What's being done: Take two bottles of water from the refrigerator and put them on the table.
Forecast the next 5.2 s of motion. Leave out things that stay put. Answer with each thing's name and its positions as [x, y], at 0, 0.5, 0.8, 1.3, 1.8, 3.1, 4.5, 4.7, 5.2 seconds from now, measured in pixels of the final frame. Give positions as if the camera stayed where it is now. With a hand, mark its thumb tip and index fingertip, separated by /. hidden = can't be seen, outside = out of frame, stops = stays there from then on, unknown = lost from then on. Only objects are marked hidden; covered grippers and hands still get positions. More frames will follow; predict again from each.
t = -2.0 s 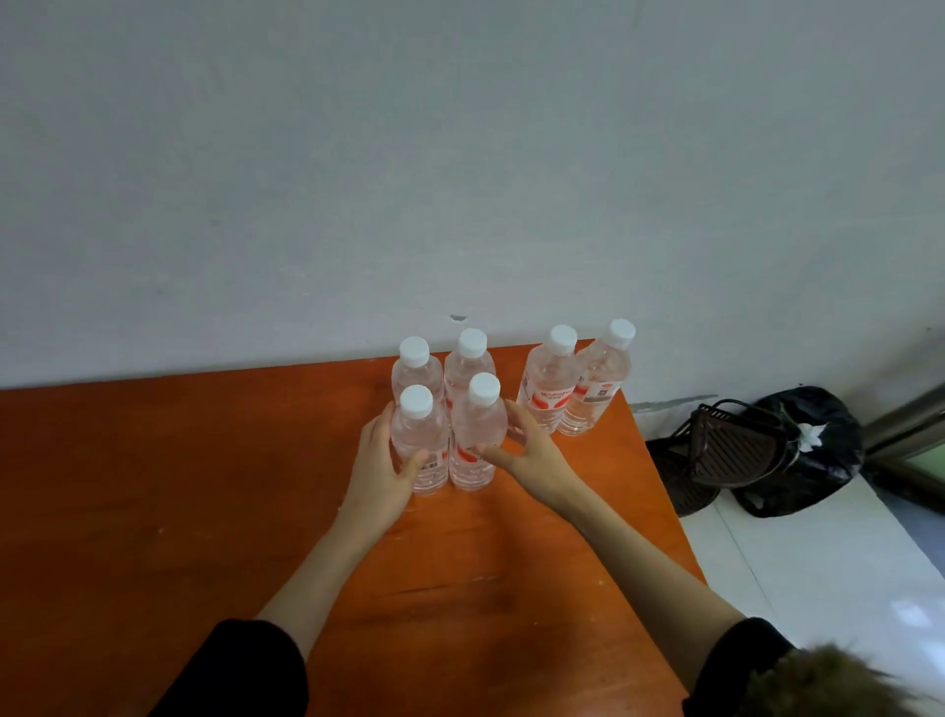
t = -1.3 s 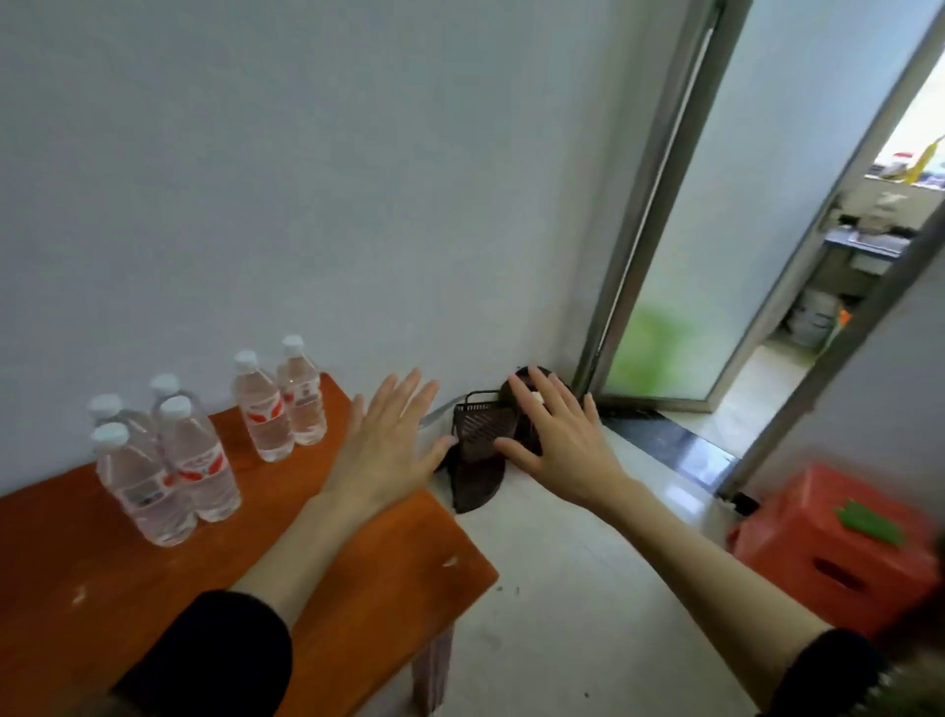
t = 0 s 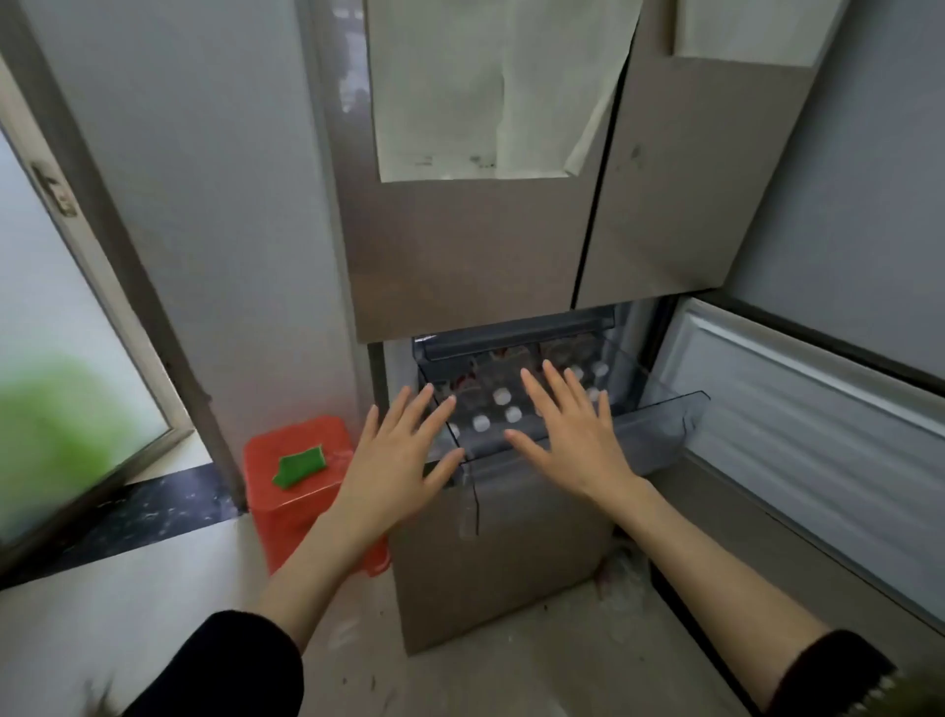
clear water bottle with red label: hidden [501, 370] [501, 370] [502, 375] [497, 370] [519, 392] [573, 366] [566, 470] hidden
clear water bottle with red label: hidden [530, 363] [530, 363] [529, 371] [547, 362] [556, 389] [618, 342] [595, 416] hidden
left hand: [466, 447]/[453, 388] [533, 393]/[513, 366] [516, 389]/[500, 389] [513, 395]/[512, 384] [509, 384]/[486, 389] [518, 381]/[498, 361] [584, 335]/[534, 304] [579, 419]/[488, 395] unknown
right hand: [505, 427]/[525, 363] [559, 386]/[560, 353] [549, 379]/[546, 381] [524, 380]/[518, 381] [551, 381]/[555, 385] [552, 389]/[544, 362] [599, 330]/[594, 292] [568, 399]/[551, 356] unknown

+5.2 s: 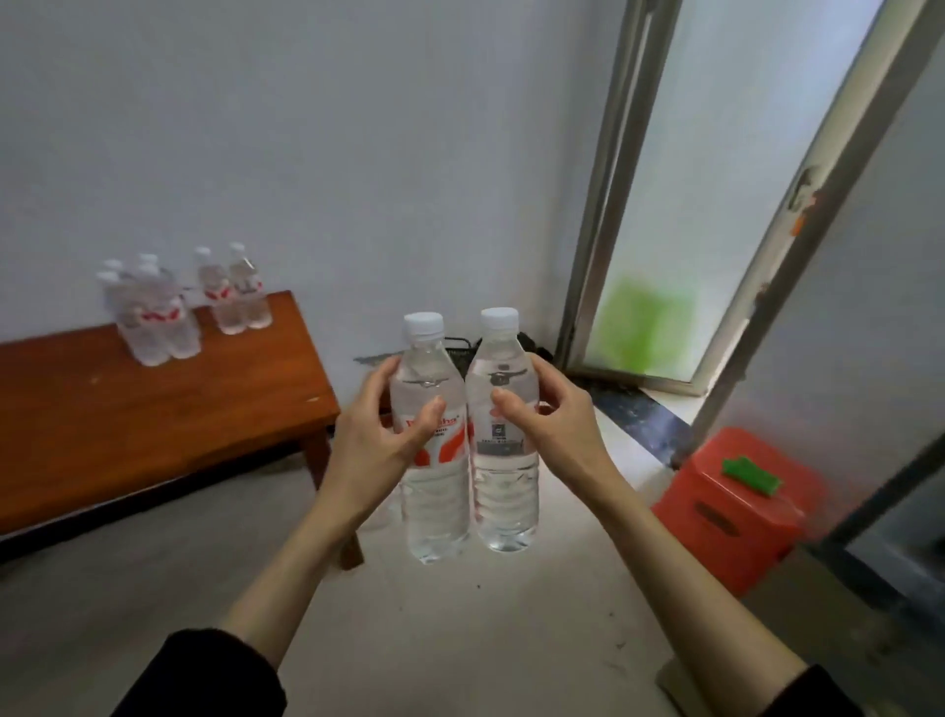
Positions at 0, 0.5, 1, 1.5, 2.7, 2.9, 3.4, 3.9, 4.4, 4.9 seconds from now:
clear water bottle with red label: [431, 439] [229, 363] [210, 301] [194, 293] [209, 289] [205, 285] [205, 285] [205, 285] hidden hidden
clear water bottle with red label: [503, 432] [280, 335] [260, 288] [239, 290] [240, 287] [239, 286] [239, 286] [239, 286] hidden hidden
left hand: [456, 395]/[417, 349] [232, 329]/[203, 301] [215, 281]/[182, 260] [202, 281]/[178, 269] [211, 287]/[196, 273] [215, 282]/[196, 269] [249, 245]/[237, 222] [348, 197]/[349, 159] [500, 282]/[537, 239] [908, 541]/outside
right hand: [488, 392]/[496, 361] [266, 317]/[265, 290] [245, 276]/[248, 257] [230, 286]/[240, 271] [238, 285]/[249, 275] [235, 280]/[247, 271] [272, 248]/[281, 219] [374, 212]/[396, 165] [551, 315]/[610, 261] outside

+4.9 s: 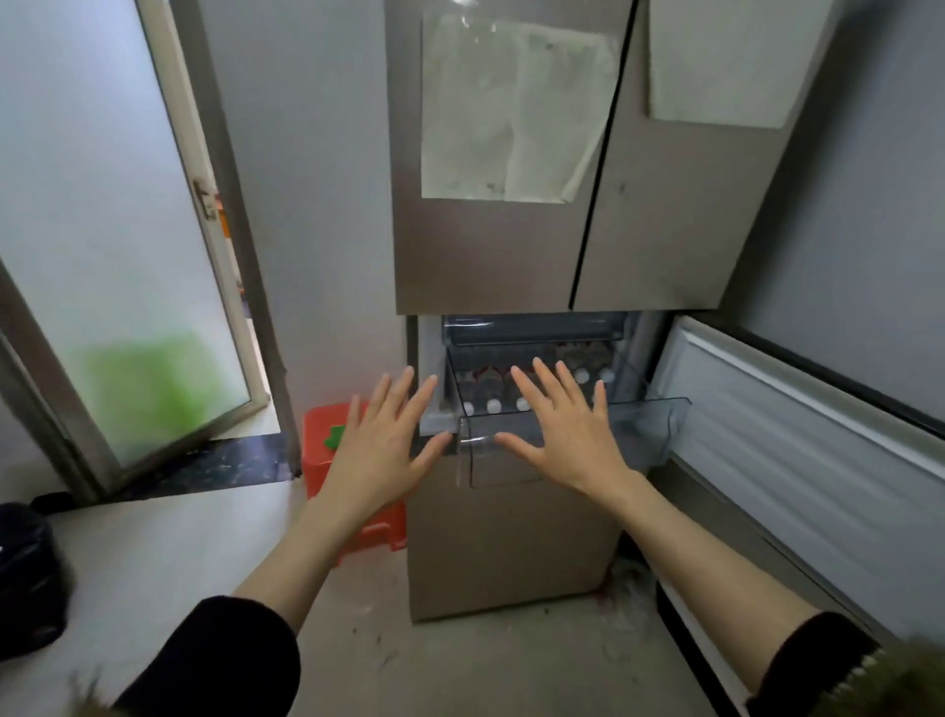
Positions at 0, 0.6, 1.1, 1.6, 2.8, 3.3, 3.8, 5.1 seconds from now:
clear water bottle with red label: hidden [578, 362] [578, 362] [578, 362] [547, 357] [537, 384] [530, 382] [526, 347]
clear water bottle with red label: hidden [602, 357] [602, 357] [608, 358] [606, 349] [590, 373] [566, 375] [577, 337]
left hand: [454, 430]/[434, 369] [560, 373]/[551, 340] [579, 372]/[567, 362] [582, 373]/[588, 366] [545, 348]/[535, 357] [534, 352]/[514, 360] [538, 348]/[521, 352] [545, 346]/[515, 315]
right hand: [494, 430]/[515, 359] [581, 386]/[600, 349] [610, 368]/[615, 355] [608, 371]/[599, 376] [602, 359]/[619, 361] [595, 347]/[609, 351] [556, 352]/[566, 351] [567, 337]/[576, 313]

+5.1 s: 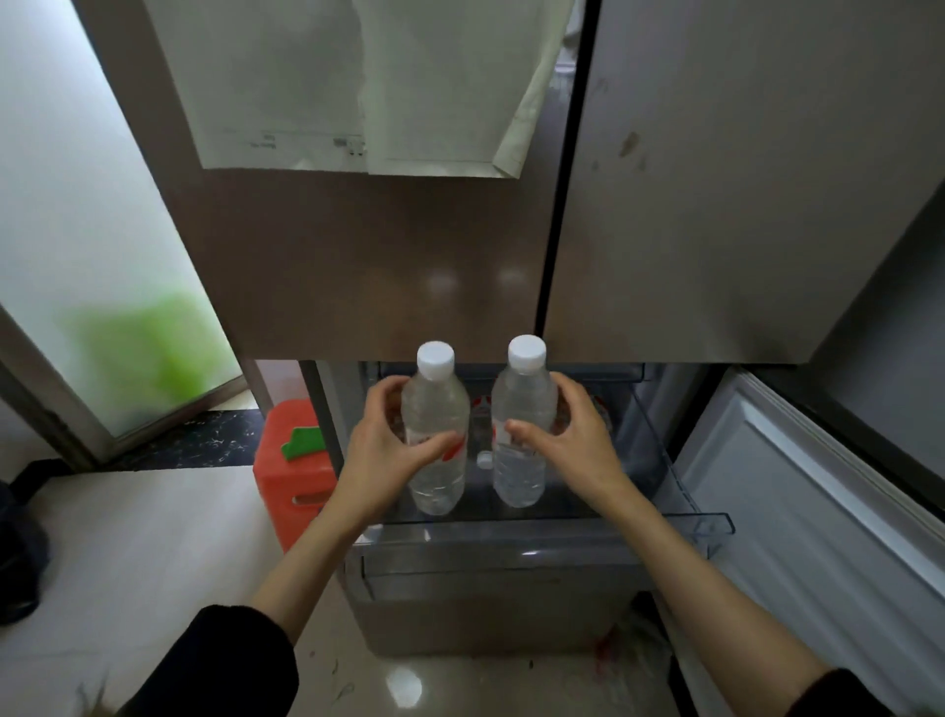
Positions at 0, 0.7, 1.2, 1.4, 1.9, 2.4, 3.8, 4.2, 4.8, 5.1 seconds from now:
clear water bottle with red label: [436, 429] outside hidden hidden hidden hidden hidden hidden hidden hidden
clear water bottle with red label: [523, 423] [363, 690] hidden hidden hidden hidden hidden hidden hidden hidden
left hand: [460, 440]/[418, 376] outside unknown
right hand: [506, 421]/[533, 371] [295, 637]/[313, 589] unknown

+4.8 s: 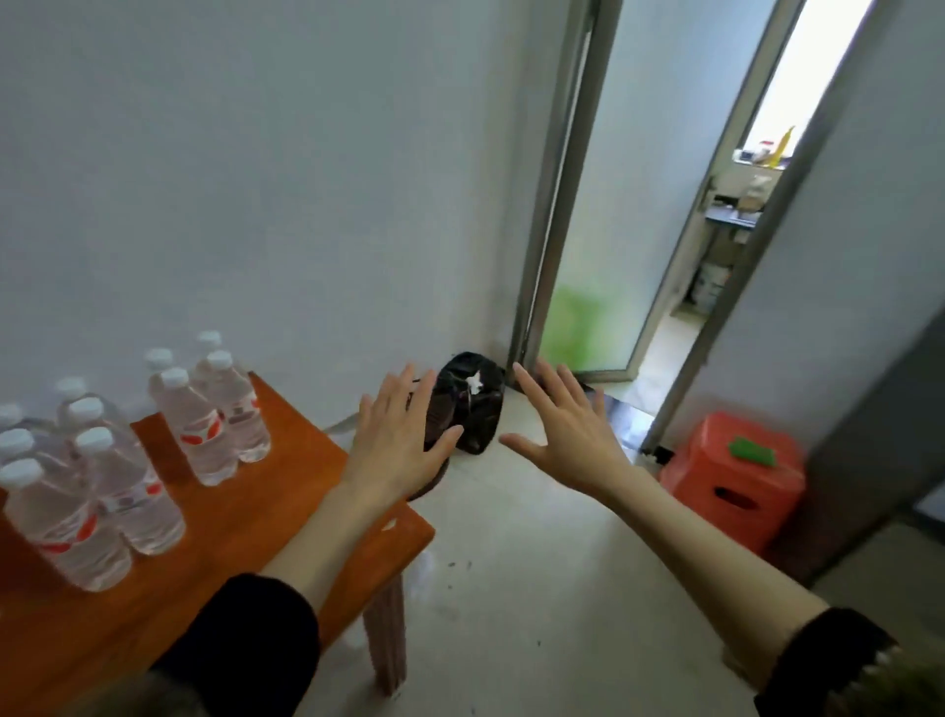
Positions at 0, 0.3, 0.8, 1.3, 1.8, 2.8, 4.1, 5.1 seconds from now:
left hand: [457, 419]/[431, 360] [757, 442]/[733, 362] outside outside outside outside outside outside
right hand: [499, 429]/[517, 355] [815, 457]/[879, 375] outside outside outside outside outside outside

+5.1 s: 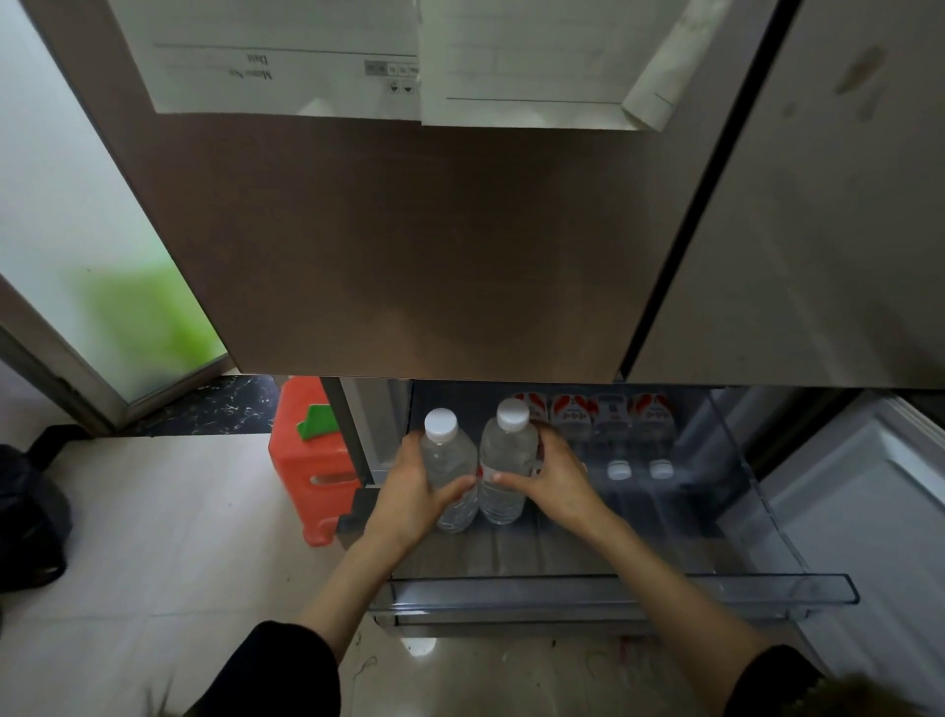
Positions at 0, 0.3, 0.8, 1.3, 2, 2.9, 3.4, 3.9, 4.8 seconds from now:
clear water bottle with red label: [449, 472] [448, 470] [437, 488] [246, 690] hidden hidden hidden hidden hidden
clear water bottle with red label: [508, 463] [514, 465] [528, 467] [436, 591] hidden hidden hidden hidden hidden
left hand: [470, 479]/[431, 436] [473, 465]/[428, 418] [463, 488]/[412, 412] [169, 657]/[136, 513] unknown
right hand: [489, 476]/[513, 425] [491, 476]/[519, 424] [503, 487]/[539, 409] [370, 598]/[407, 478] unknown

